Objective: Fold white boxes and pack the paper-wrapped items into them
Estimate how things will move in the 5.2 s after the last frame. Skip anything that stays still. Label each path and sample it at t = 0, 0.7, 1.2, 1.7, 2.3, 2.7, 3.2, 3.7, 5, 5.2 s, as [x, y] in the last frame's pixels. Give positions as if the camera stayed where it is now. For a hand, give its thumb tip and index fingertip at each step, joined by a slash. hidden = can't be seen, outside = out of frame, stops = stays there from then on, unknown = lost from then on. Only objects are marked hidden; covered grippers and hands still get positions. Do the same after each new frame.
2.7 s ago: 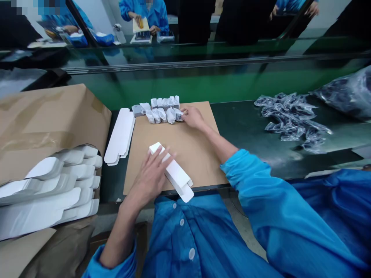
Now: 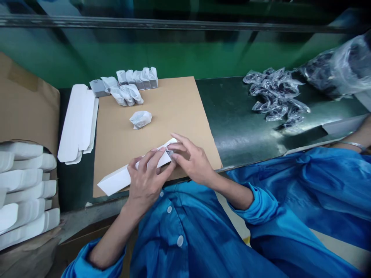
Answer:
white cardboard box: [138, 169] [231, 131] [250, 128] [250, 128] [250, 128] [250, 128] hidden hidden hidden hidden
white cardboard box: hidden [45, 115] [142, 120] [149, 166] [164, 162] [144, 170] [159, 183] [158, 184] [135, 163] [137, 165]
paper-wrapped item: [141, 119] [141, 119] [141, 119] [141, 119] [141, 119] [141, 119] [141, 119] [141, 119] [175, 126] [178, 126]
left hand: [158, 169]/[178, 161] [102, 133]/[80, 117] [145, 170]/[132, 151] [124, 165]/[131, 157] [128, 161]/[129, 151] [156, 155]/[127, 139] [166, 166]/[154, 156] [169, 166]/[140, 137] [159, 161]/[160, 142] [160, 163]/[171, 160]
right hand: [173, 156]/[167, 137] [233, 106]/[227, 96] [138, 143]/[137, 131] [166, 175]/[157, 143] [180, 153]/[169, 142] [156, 183]/[149, 153] [162, 122]/[162, 138] [155, 161]/[149, 159] [179, 130]/[177, 118] [180, 133]/[180, 127]

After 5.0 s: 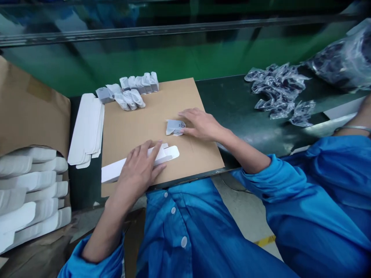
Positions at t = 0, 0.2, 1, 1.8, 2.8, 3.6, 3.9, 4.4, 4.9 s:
white cardboard box: [138, 164] [139, 167] [134, 170] [134, 169] [245, 127] [245, 127] hidden hidden hidden
white cardboard box: hidden hidden hidden hidden [145, 140] [165, 164] [166, 126] [146, 174] [154, 185]
paper-wrapped item: [176, 127] [178, 128] [170, 155] hidden hidden hidden hidden hidden hidden
left hand: [161, 162]/[162, 144] [162, 164]/[173, 161] [162, 167]/[168, 169] [167, 160]/[174, 149] [157, 176]/[147, 160] [136, 166]/[138, 162] [105, 170]/[101, 143] [157, 162]/[140, 144] [165, 166]/[152, 154]
right hand: [180, 131]/[177, 120] [181, 135]/[181, 128] [177, 155]/[170, 152] [166, 155]/[160, 134] [146, 144]/[144, 136] [171, 169]/[159, 156] [176, 144]/[172, 128] [154, 167]/[145, 151] [146, 154]/[151, 150]

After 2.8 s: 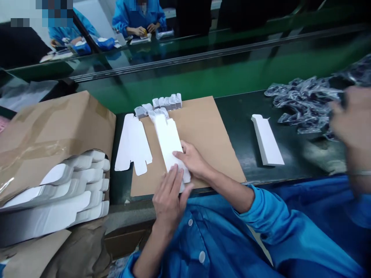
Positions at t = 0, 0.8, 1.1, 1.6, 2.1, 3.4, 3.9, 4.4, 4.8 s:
white cardboard box: [172, 148] [186, 172] [191, 138] [177, 177] [184, 186] [183, 176] [174, 164] [176, 168] [176, 168]
paper-wrapped item: [164, 113] [164, 113] [164, 113] [164, 113] [164, 113] [165, 114] [197, 128] [197, 128] [207, 140]
left hand: [180, 182]/[173, 165] [163, 171]/[164, 167] [146, 169]/[143, 148] [182, 168]/[169, 151] [188, 173]/[178, 161] [171, 165]/[175, 152] [193, 171]/[195, 155] [191, 174]/[206, 175] [189, 174]/[195, 178]
right hand: [172, 152]/[170, 145] [193, 176]/[183, 163] [199, 153]/[197, 139] [182, 171]/[175, 157] [177, 159]/[179, 157] [167, 116]/[168, 113] [209, 131]/[201, 122] [207, 120]/[206, 120] [206, 147]/[203, 140]

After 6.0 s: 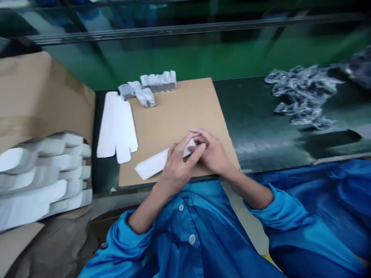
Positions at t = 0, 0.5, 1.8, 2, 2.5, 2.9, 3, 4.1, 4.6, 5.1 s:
white cardboard box: [165, 159] [250, 136] [250, 136] [250, 136] [250, 136] hidden hidden hidden hidden hidden
white cardboard box: [124, 129] [122, 127] [179, 164] [179, 139] [165, 175] [169, 184] [170, 185] [167, 161] [169, 167] [169, 165]
left hand: [186, 159]/[195, 148] [131, 145]/[112, 130] [147, 159]/[152, 157] [130, 161]/[121, 139] [173, 161]/[161, 143] [178, 165]/[167, 155] [178, 164]/[166, 153] [179, 164]/[157, 142] [177, 166]/[162, 148] [178, 163]/[154, 135]
right hand: [194, 146]/[191, 129] [203, 133]/[200, 119] [186, 164]/[173, 151] [188, 152]/[182, 134] [172, 167]/[163, 154] [167, 141]/[173, 146] [164, 151]/[169, 148] [170, 137]/[164, 136] [167, 154]/[165, 149] [165, 147]/[163, 145]

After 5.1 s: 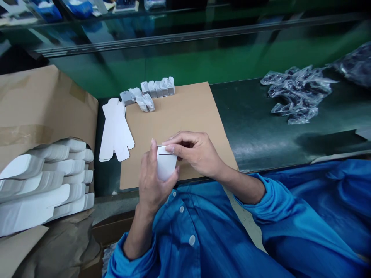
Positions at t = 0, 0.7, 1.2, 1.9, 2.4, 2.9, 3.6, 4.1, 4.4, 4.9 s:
white cardboard box: [166, 166] [165, 164] [158, 158] [162, 154] [164, 156] [170, 158] [266, 137] [266, 137] [266, 137] hidden
white cardboard box: hidden hidden hidden hidden hidden hidden [155, 117] [173, 161] [178, 158] [158, 163]
paper-wrapped item: [149, 102] [149, 102] [146, 100] [178, 121] [198, 156] hidden hidden hidden hidden hidden
left hand: [177, 165]/[152, 138] [177, 164]/[154, 138] [145, 139]/[132, 127] [178, 157]/[179, 139] [177, 162]/[192, 163] [183, 159]/[190, 152] [150, 152]/[124, 135] [146, 162]/[147, 152] [148, 159]/[150, 153] [171, 153]/[142, 136]
right hand: [163, 149]/[162, 148] [168, 159]/[163, 155] [150, 109]/[152, 99] [187, 126]/[180, 112] [203, 159]/[195, 151] [198, 142]/[193, 129] [163, 134]/[161, 116] [177, 172]/[167, 145] [183, 163]/[168, 150] [169, 176]/[161, 150]

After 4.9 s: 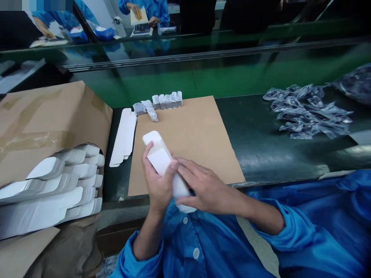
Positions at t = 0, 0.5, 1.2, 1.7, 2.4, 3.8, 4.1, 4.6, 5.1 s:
white cardboard box: [167, 170] [182, 185] [178, 189] [174, 169] [172, 168] [167, 176] [238, 142] [252, 140] [252, 140]
white cardboard box: hidden hidden hidden hidden hidden hidden [120, 130] [117, 127] [137, 112]
paper-wrapped item: [152, 114] [152, 114] [152, 114] [152, 113] [182, 129] hidden hidden hidden hidden
left hand: [179, 161]/[153, 144] [184, 173]/[176, 162] [183, 174]/[167, 148] [147, 147]/[146, 140] [185, 172]/[194, 158] [196, 174]/[204, 170] [143, 144]/[131, 129] [115, 141]/[98, 127] [140, 148]/[135, 145]
right hand: [176, 183]/[170, 157] [186, 136]/[185, 145] [177, 172]/[171, 167] [153, 118]/[156, 111] [187, 135]/[185, 128] [193, 163]/[190, 146] [245, 119]/[242, 108] [185, 145]/[177, 136] [158, 148]/[168, 116]

